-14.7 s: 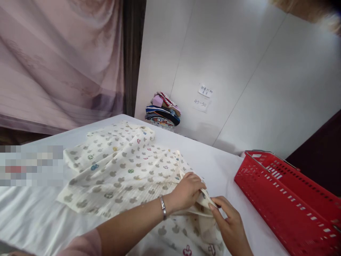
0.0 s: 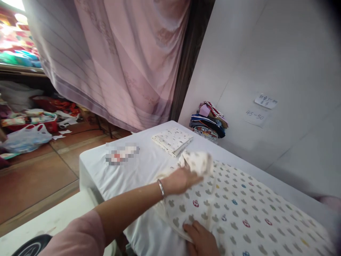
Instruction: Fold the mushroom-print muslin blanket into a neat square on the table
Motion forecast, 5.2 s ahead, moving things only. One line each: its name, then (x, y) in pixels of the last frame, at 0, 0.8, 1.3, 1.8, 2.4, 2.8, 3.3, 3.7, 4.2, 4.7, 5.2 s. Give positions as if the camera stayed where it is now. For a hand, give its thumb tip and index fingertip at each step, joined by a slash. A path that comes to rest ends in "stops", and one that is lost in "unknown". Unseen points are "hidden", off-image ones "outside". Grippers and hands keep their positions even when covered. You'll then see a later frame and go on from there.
mushroom-print muslin blanket: (234, 208) (244, 215) (242, 213) (241, 217) (243, 220) (233, 223) (235, 211) (237, 212) (241, 218) (252, 221) (232, 216)
left hand: (189, 183)/(198, 178) (179, 211)/(182, 198) (173, 213)/(178, 213) (177, 233)/(181, 236) (179, 237)/(182, 239) (174, 192)/(175, 194) (174, 180)/(175, 181) (188, 190)/(190, 190) (192, 209)/(193, 205) (179, 212)/(188, 210) (165, 201)/(173, 198)
right hand: (194, 247)/(182, 229) (215, 211)/(210, 199) (207, 207)/(202, 198) (189, 246)/(182, 234) (190, 203)/(187, 203) (208, 160)/(207, 156) (189, 223)/(187, 214) (195, 213)/(189, 214) (198, 206)/(190, 203) (213, 179)/(213, 175) (210, 158)/(211, 159)

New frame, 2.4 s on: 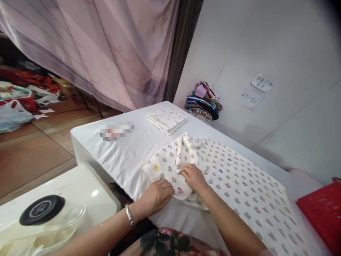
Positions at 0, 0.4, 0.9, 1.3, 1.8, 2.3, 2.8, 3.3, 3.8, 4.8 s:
mushroom-print muslin blanket: (225, 181) (217, 183) (220, 174) (221, 173) (223, 176) (231, 180) (217, 179) (208, 163) (189, 154) (185, 142)
left hand: (172, 194)/(175, 196) (169, 162)/(169, 164) (169, 153)/(169, 153) (181, 159)/(182, 160) (184, 172)/(185, 170) (173, 175)/(181, 173) (160, 168)/(167, 165) (137, 127)/(138, 122) (123, 122)/(125, 120) (122, 127)/(119, 123)
right hand: (182, 172)/(180, 172) (200, 137)/(199, 133) (181, 185)/(179, 180) (186, 176)/(181, 177) (189, 170)/(182, 168) (203, 153)/(204, 150) (202, 136)/(203, 137) (234, 114)/(236, 115) (202, 97)/(203, 95) (172, 141)/(169, 140)

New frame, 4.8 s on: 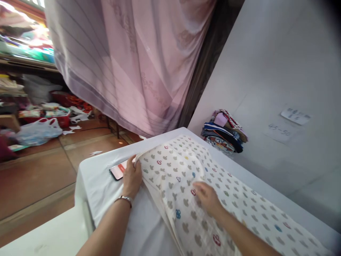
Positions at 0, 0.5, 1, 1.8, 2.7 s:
mushroom-print muslin blanket: (216, 193) (240, 219) (221, 207) (218, 203) (211, 195)
left hand: (138, 162)/(136, 156) (132, 158)/(129, 152) (134, 160)/(132, 153) (134, 160)/(132, 154) (132, 161)/(129, 154)

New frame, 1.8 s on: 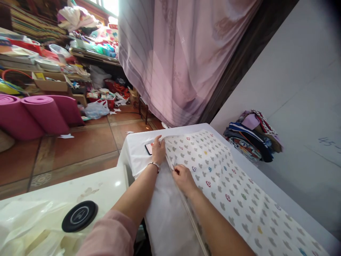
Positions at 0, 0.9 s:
mushroom-print muslin blanket: (234, 196) (229, 187)
right hand: (175, 172)/(173, 175) (170, 174)/(167, 171)

